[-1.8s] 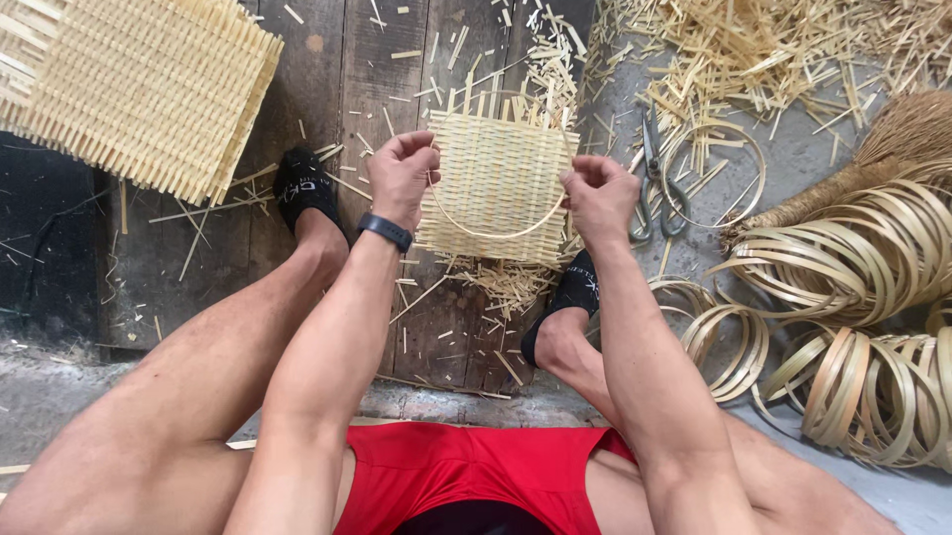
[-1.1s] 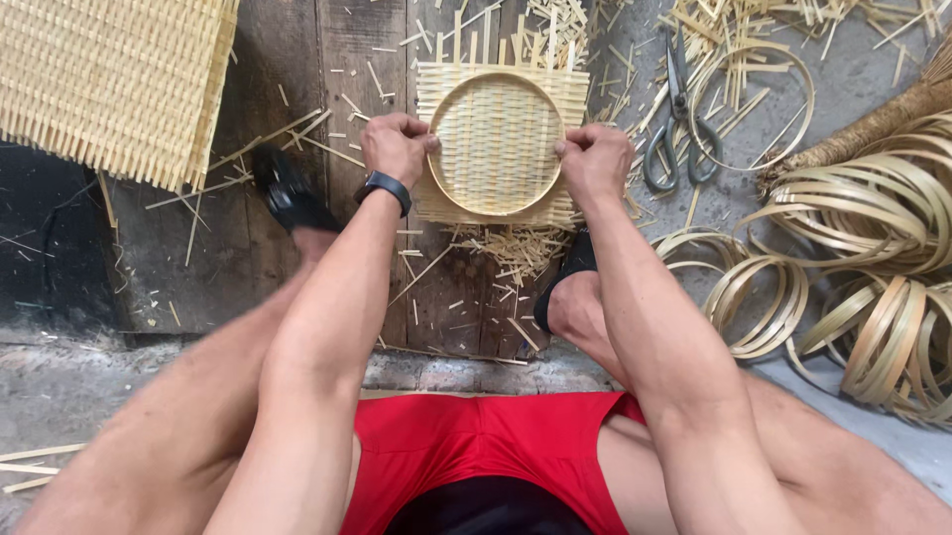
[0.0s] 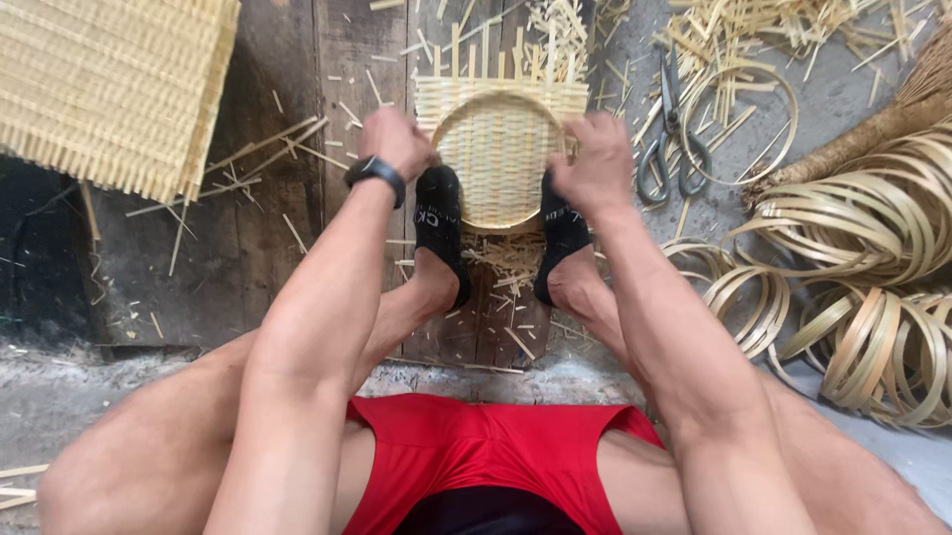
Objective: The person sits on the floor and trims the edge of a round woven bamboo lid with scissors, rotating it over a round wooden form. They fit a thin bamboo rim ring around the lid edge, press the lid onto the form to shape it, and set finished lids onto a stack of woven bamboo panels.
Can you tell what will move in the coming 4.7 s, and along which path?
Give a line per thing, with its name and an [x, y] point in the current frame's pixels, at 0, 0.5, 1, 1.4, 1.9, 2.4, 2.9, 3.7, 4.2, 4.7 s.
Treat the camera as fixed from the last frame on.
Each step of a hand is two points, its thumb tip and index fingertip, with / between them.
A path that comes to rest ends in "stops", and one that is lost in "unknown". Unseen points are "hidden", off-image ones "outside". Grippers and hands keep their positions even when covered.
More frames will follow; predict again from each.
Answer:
woven bamboo panel: [500, 155] [518, 150] [502, 163] [502, 159] [510, 158] [508, 148] [509, 158] [522, 165] [521, 169] [517, 171]
round wooden form: hidden hidden hidden hidden [495, 156] [497, 152] [500, 161] [513, 168] stops
large metal scissors: [671, 126] [671, 126] [671, 126] [671, 126] [671, 126] [661, 149] [662, 162] [599, 169] stops
left hand: [433, 137]/[425, 134] [505, 96]/[506, 96] [502, 92]/[496, 104] [522, 129]/[509, 98] [491, 224]/[490, 211] [532, 184]/[515, 121] [528, 197]/[504, 121] [539, 203]/[527, 136] [529, 208]/[528, 142] [517, 217]/[533, 149]
right hand: [538, 170]/[555, 126] [470, 224]/[464, 163] [519, 100]/[514, 104] [697, 96]/[695, 105] [645, 182]/[655, 172] [638, 199]/[642, 187] [589, 210]/[596, 212] [615, 200]/[634, 187] [619, 187]/[633, 177] [621, 179]/[630, 174]

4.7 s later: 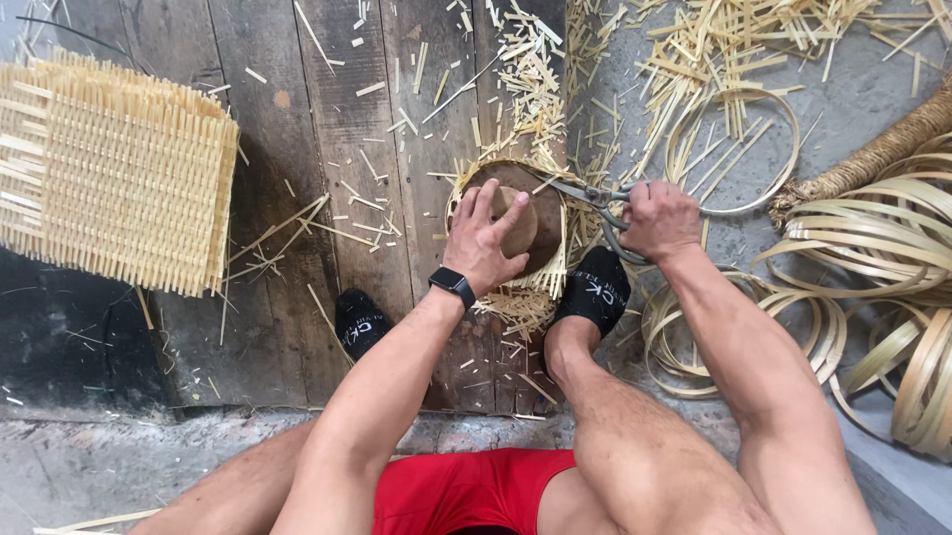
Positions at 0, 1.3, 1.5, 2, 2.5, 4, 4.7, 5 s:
round wooden form: [507, 220] [512, 224] [508, 221] [510, 226] [512, 223] [505, 225] [505, 227] [510, 241]
large metal scissors: [598, 198] [590, 192] [596, 196] [589, 195] [587, 190] [596, 197] [629, 166] [627, 178]
left hand: [522, 260]/[527, 194] [534, 251]/[499, 181] [544, 242]/[491, 181] [530, 265]/[533, 193] [538, 260]/[519, 187] [520, 267]/[534, 202] [517, 276]/[534, 211] [490, 188]/[471, 177]
right hand: [633, 207]/[642, 201] [623, 215]/[638, 199] [621, 216]/[643, 198] [610, 219]/[636, 197] [612, 209]/[634, 196] [629, 205]/[645, 203] [632, 200]/[663, 197] [612, 221]/[636, 195]

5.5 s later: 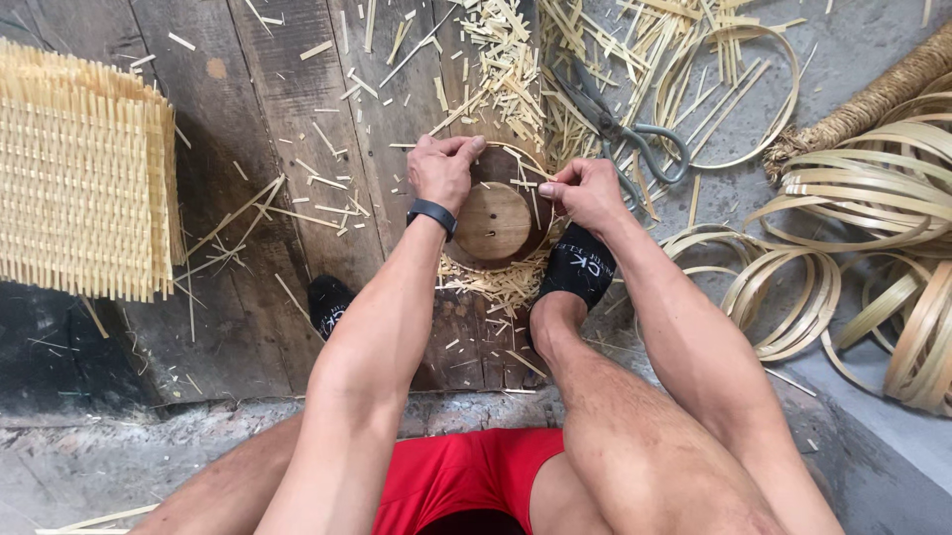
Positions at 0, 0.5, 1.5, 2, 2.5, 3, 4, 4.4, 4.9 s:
thin bamboo rim ring: [495, 205] [485, 208] [468, 189] [508, 167] [441, 222] hidden hidden hidden hidden
woven bamboo panel: hidden hidden hidden [504, 165] [441, 222] hidden hidden hidden hidden
round wooden form: [494, 213] [485, 211] [467, 185] [522, 184] [576, 195] [539, 189] [464, 161] stops
woven bamboo panel: [67, 186] [67, 186] [67, 186] [67, 186] [67, 186] [67, 186] outside outside outside
left hand: [480, 141]/[470, 139] [432, 201]/[427, 200] [442, 219]/[447, 219] [495, 189]/[487, 156] [385, 205]/[391, 206] [476, 158]/[490, 178] [68, 143]/[32, 116] [188, 186]/[102, 149] outside
right hand: [540, 186]/[550, 187] [535, 210]/[550, 206] [519, 214]/[518, 220] [492, 223]/[526, 171] [605, 223]/[582, 184] [575, 195]/[546, 177] [536, 178]/[527, 186] [537, 177]/[528, 183] [544, 171]/[532, 174]

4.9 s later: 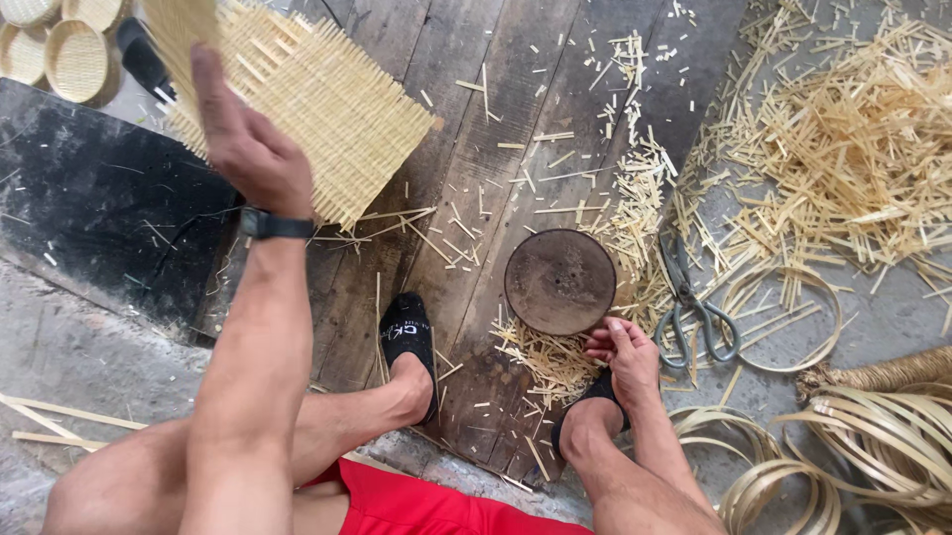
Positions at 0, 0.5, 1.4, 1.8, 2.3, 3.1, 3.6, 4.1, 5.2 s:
woven bamboo panel: [181, 45] [565, 288] [542, 298] [566, 296] stops
thin bamboo rim ring: [781, 318] [781, 318] [782, 334] [866, 324] [646, 281] [573, 293] [562, 291] stops
left hand: [253, 97]/[231, 50] [526, 348]/[549, 317] [495, 272]/[466, 241] [487, 240]/[472, 215] [549, 206]/[559, 240] [527, 218]/[525, 242] [507, 270]/[507, 263] [507, 270]/[506, 261] [531, 258]/[521, 245]
right hand: [618, 323]/[605, 320] [608, 312]/[617, 305] [731, 371]/[738, 360] [797, 352]/[791, 350] [748, 339]/[757, 319] [662, 288]/[654, 303] [620, 305]/[629, 297] [619, 304]/[626, 299] [574, 328]/[602, 276]

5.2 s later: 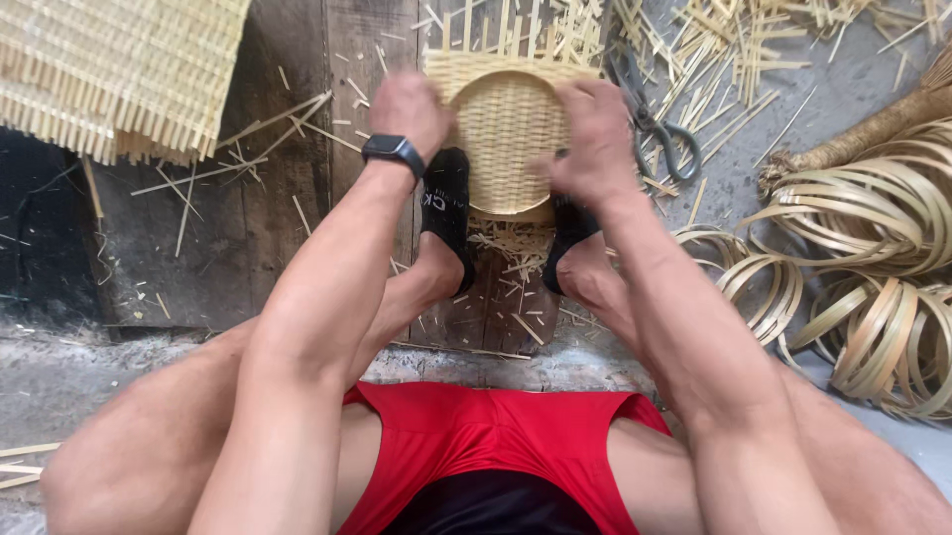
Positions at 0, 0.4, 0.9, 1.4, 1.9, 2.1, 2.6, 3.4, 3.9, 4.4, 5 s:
round wooden form: hidden hidden hidden hidden hidden hidden [505, 143] [525, 142] [530, 146] [525, 154] [525, 156]
large metal scissors: [646, 119] [646, 119] [646, 119] [646, 119] [646, 119] [646, 119] [643, 119] [627, 162] [613, 140] [606, 149] [616, 151]
woven bamboo panel: [506, 137] [534, 132] [533, 134] [515, 145] [510, 152] [560, 117] [521, 143] [536, 137] [541, 142] stops
thin bamboo rim ring: [506, 144] [525, 153] [525, 155] [513, 155] [504, 153] [549, 112] [505, 145] [525, 146] [530, 148] [524, 156] [524, 159]
left hand: [460, 109]/[444, 95] [517, 84]/[520, 72] [516, 92]/[520, 80] [511, 87]/[507, 91] [519, 109]/[510, 85] [532, 125]/[523, 99] [501, 182]/[484, 141] [562, 178]/[519, 98] [552, 180]/[534, 97] [530, 201]/[553, 122] [559, 191]/[511, 116]
right hand: [528, 176]/[545, 105] [479, 215]/[475, 144] [476, 216]/[473, 152] [524, 91]/[529, 92] [651, 52]/[634, 63] [796, 134]/[813, 128] [631, 174]/[668, 141] [608, 193]/[643, 171] [614, 175]/[646, 153] [619, 174]/[637, 166] [623, 179]/[645, 161]

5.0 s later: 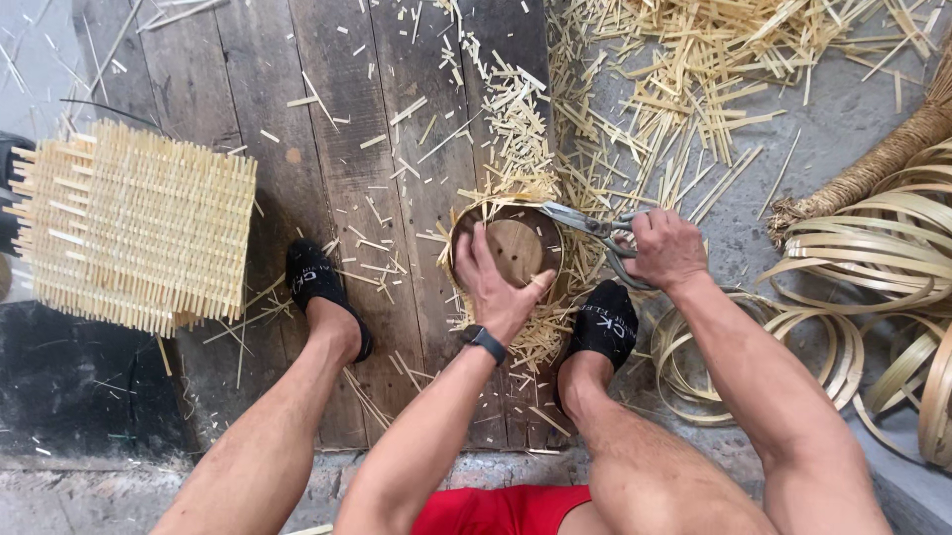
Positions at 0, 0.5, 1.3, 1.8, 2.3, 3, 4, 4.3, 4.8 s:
round wooden form: [507, 251] [512, 249] [514, 252] [509, 254] [511, 254] [512, 255] [512, 267] stops
large metal scissors: [598, 229] [595, 220] [595, 219] [589, 223] [583, 223] [589, 224] [582, 229] [583, 232] [667, 189]
left hand: [550, 276]/[484, 221] [550, 274]/[492, 214] [553, 276]/[509, 212] [537, 293]/[525, 220] [523, 305]/[546, 247] [527, 300]/[535, 230] [508, 309]/[548, 257] [501, 312]/[548, 273] [526, 284]/[501, 240]
right hand: [622, 248]/[640, 227] [613, 241]/[642, 226] [602, 240]/[631, 223] [601, 243]/[632, 229] [619, 235]/[628, 225] [612, 249]/[637, 234] [616, 230]/[633, 232] [609, 238]/[627, 230] [648, 231]/[692, 215]

